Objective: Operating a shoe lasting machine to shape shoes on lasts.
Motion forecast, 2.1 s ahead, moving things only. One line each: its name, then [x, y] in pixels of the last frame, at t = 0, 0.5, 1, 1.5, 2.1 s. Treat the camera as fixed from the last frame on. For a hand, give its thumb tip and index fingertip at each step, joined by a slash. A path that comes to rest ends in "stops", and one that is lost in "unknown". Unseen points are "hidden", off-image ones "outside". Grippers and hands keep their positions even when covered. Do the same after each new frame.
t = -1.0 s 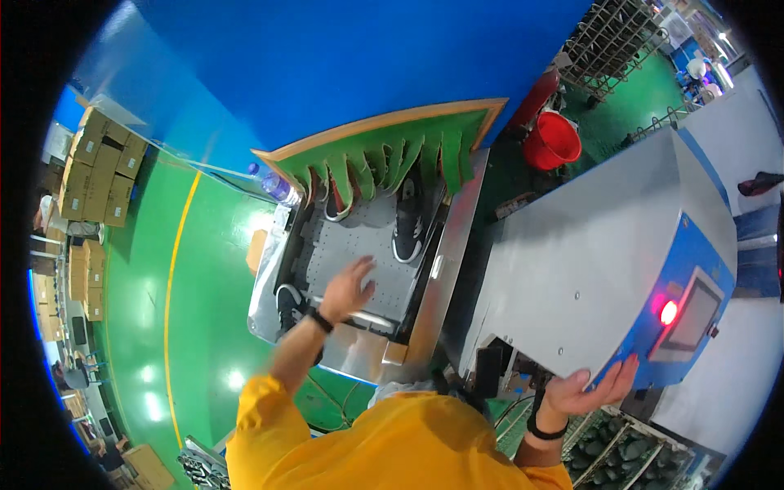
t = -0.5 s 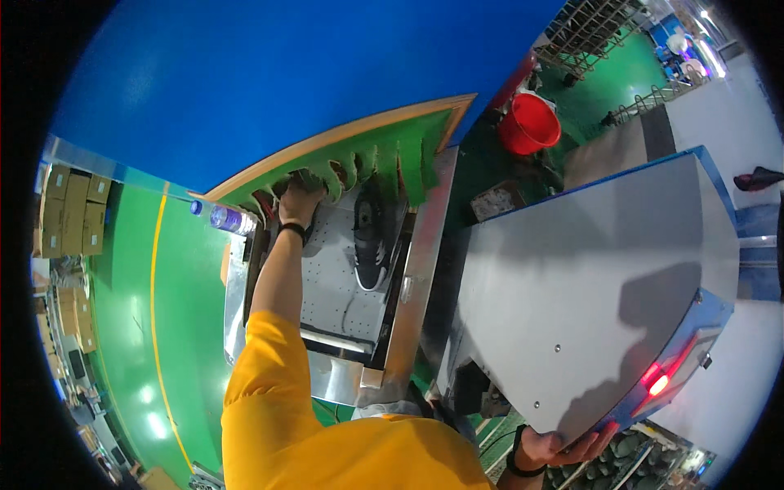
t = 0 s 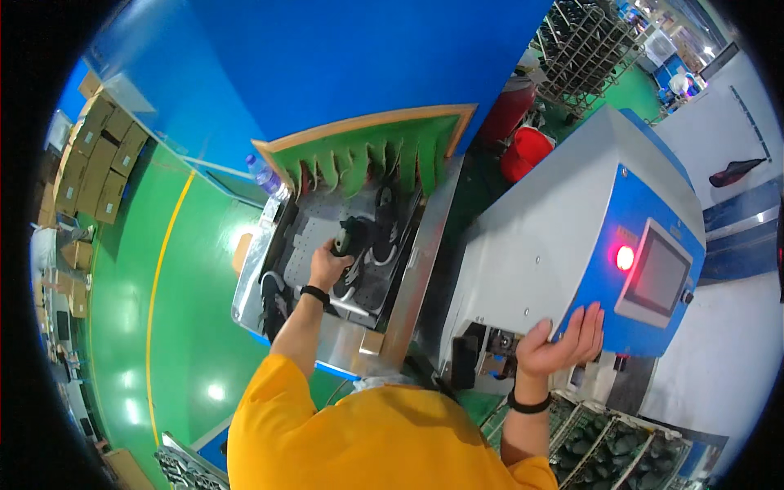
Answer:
black sneaker with white markings on a green last: [352, 251] [493, 435] [545, 428] [544, 397] [528, 376]
left hand: [355, 258]/[345, 241] [458, 446]/[471, 380] [518, 436]/[504, 442] [483, 386]/[479, 397] [474, 369]/[473, 378]
right hand: [552, 318]/[587, 305] [508, 425]/[530, 345] [551, 417]/[549, 399] [541, 373]/[564, 343] [530, 351]/[561, 333]

